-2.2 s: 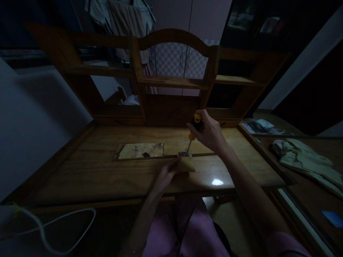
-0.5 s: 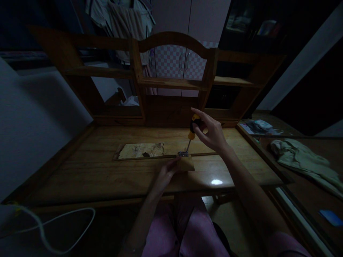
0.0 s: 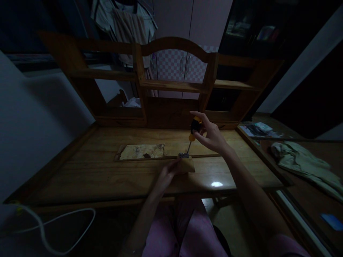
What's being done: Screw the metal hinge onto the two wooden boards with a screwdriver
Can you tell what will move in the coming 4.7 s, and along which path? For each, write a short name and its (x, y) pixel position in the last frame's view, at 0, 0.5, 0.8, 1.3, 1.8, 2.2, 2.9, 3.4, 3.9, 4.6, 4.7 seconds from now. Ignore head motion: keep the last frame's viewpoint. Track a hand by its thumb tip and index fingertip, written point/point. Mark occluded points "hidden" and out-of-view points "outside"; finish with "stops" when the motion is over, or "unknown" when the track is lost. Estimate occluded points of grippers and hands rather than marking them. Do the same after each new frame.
yellow and black screwdriver: (193, 136) (195, 135) (193, 135) (188, 137) (189, 137) (189, 136) (186, 137) stops
right hand: (195, 133)/(191, 113) (198, 133)/(193, 113) (197, 130)/(197, 110) (191, 133)/(190, 114) (191, 132)/(189, 114) (186, 129)/(189, 115) (186, 130)/(180, 116) (187, 128)/(181, 116) (187, 133)/(184, 120) (185, 135)/(186, 116) (185, 134)/(184, 116)

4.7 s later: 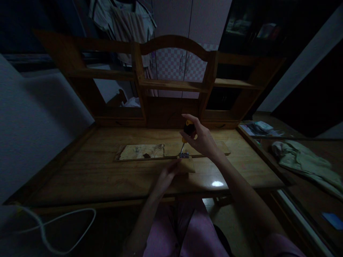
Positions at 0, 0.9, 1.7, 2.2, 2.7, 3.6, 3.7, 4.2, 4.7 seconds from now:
yellow and black screwdriver: (185, 137) (186, 137) (226, 158) (219, 163) (224, 162) stops
small wooden board with metal hinge: (186, 165) (186, 165) (186, 165) (186, 164) (186, 164) (184, 146) (183, 146) (184, 148) (187, 161)
left hand: (181, 166)/(182, 160) (181, 166)/(182, 159) (181, 166)/(182, 159) (180, 166)/(181, 159) (181, 165)/(181, 159) (178, 162)/(177, 155) (178, 163)/(177, 155) (179, 163)/(180, 158) (177, 163)/(177, 160)
right hand: (185, 133)/(183, 116) (187, 131)/(187, 112) (235, 146)/(237, 147) (229, 160)/(234, 156) (195, 167)/(190, 159) (185, 145)/(192, 148) (185, 146)/(191, 148) (189, 149)/(193, 147) (196, 163)/(193, 160)

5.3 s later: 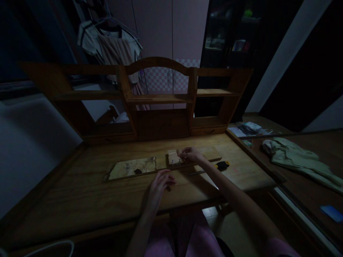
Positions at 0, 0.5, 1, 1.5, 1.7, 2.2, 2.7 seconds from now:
small wooden board with metal hinge: (174, 156) (174, 160) (175, 172) (178, 180) (183, 184) (191, 171) (188, 170)
left hand: (168, 175)/(169, 172) (168, 175)/(169, 171) (170, 177)/(167, 170) (173, 185)/(170, 169) (169, 181)/(171, 162) (176, 160)/(173, 158) (177, 156)/(170, 152)
right hand: (178, 151)/(180, 154) (180, 158)/(185, 155) (191, 176)/(188, 174) (190, 179)/(186, 175) (190, 178)/(187, 174) (198, 169)/(196, 170) (200, 167)/(200, 177)

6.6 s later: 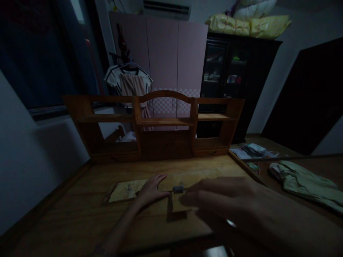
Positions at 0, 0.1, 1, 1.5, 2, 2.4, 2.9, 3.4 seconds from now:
long wooden board: (169, 186) (169, 186) (169, 186) (169, 186) (169, 186) (169, 186) (170, 182) (188, 164)
small wooden board with metal hinge: (180, 202) (180, 202) (180, 202) (180, 202) (180, 202) (180, 202) (180, 202) (202, 177)
left hand: (169, 193)/(167, 175) (169, 193)/(167, 176) (169, 195)/(167, 176) (169, 195)/(167, 176) (169, 195)/(167, 176) (169, 196)/(167, 175) (169, 195)/(168, 175) (189, 172)/(184, 158)
right hand: (205, 223)/(193, 214) (205, 197)/(193, 193) (188, 197)/(188, 189) (189, 198)/(190, 190) (190, 198)/(191, 192) (189, 202)/(191, 192) (218, 200)/(211, 187) (233, 199)/(220, 191)

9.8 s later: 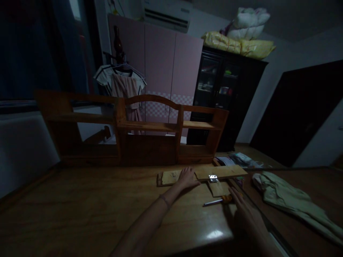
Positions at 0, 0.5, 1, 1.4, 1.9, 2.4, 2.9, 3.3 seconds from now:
yellow and black screwdriver: (227, 199) (227, 210) (176, 165) (149, 154) (147, 158) (144, 162) stops
long wooden board: (203, 174) (176, 178) (140, 182) stops
small wooden board with metal hinge: (219, 188) (189, 194) (151, 200) (148, 199) stops
left hand: (202, 186)/(196, 169) (172, 189)/(169, 172) (129, 196)/(133, 176) (150, 179)/(150, 173) (150, 189)/(148, 186) (145, 185)/(146, 185) stops
right hand: (242, 211)/(229, 188) (239, 212)/(230, 198) (189, 163)/(183, 155) (150, 149)/(158, 145) (148, 154)/(157, 152) (143, 156)/(153, 154) (143, 156)/(153, 153) (140, 155)/(152, 152)

